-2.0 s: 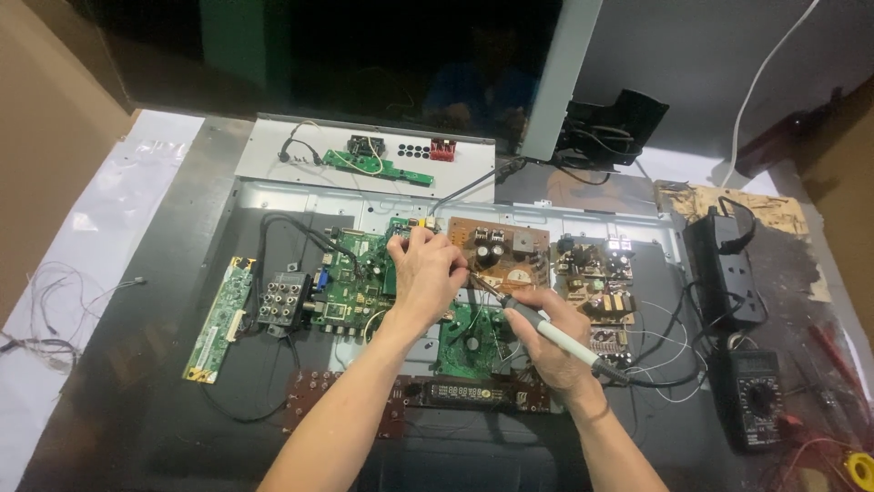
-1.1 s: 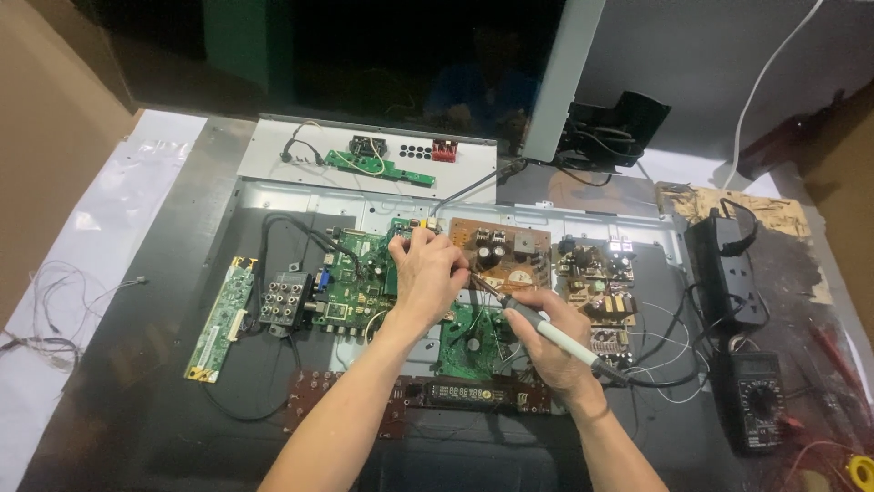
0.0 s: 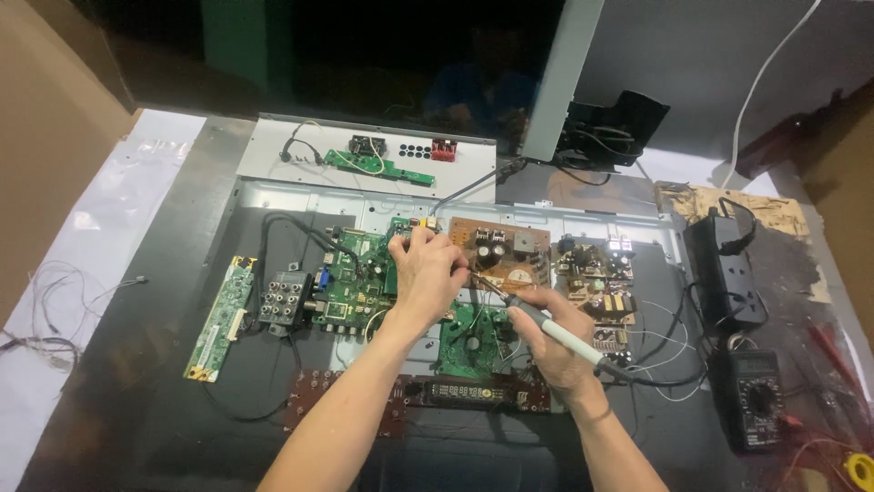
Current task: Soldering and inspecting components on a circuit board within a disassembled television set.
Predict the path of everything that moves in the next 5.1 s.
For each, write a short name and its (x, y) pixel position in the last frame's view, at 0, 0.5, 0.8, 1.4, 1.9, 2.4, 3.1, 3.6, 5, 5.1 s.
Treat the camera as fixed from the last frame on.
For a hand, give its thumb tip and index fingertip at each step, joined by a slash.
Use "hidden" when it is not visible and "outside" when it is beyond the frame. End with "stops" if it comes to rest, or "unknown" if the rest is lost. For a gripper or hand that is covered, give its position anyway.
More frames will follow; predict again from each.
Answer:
white-handled soldering iron: (550, 327) (544, 324) (545, 325) (545, 324) (548, 324) (548, 324) (549, 324) (568, 315) (553, 319) (549, 319)
right hand: (507, 308)/(518, 293) (505, 308)/(515, 291) (505, 306)/(515, 291) (504, 310)/(512, 294) (505, 307)/(514, 294) (506, 308)/(514, 295) (507, 308)/(516, 295) (536, 304)/(541, 290) (511, 304)/(515, 286) (509, 306)/(513, 291)

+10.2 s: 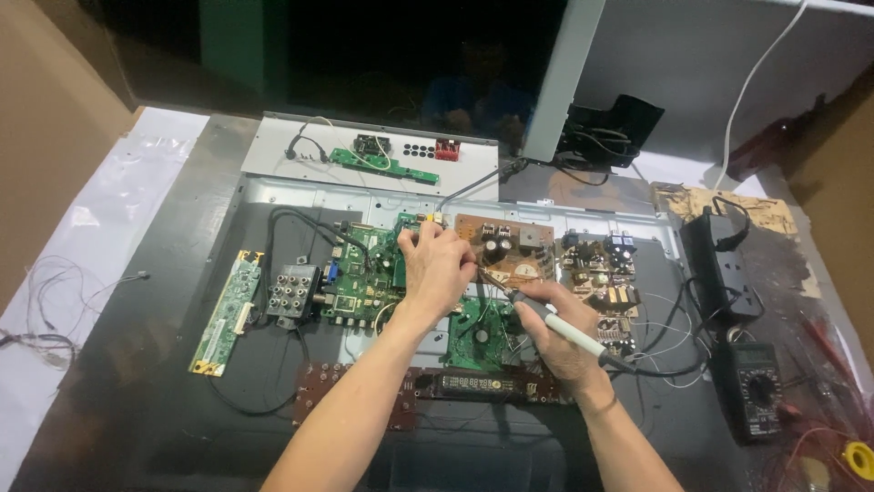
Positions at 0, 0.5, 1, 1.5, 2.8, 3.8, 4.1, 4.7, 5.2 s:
left hand: (469, 265)/(467, 266) (469, 265)/(468, 267) (468, 266)/(467, 267) (469, 267)/(466, 267) (436, 295)/(439, 289) (447, 289)/(456, 290) (442, 290)/(458, 290) (450, 285)/(457, 286) (451, 274)/(453, 269)

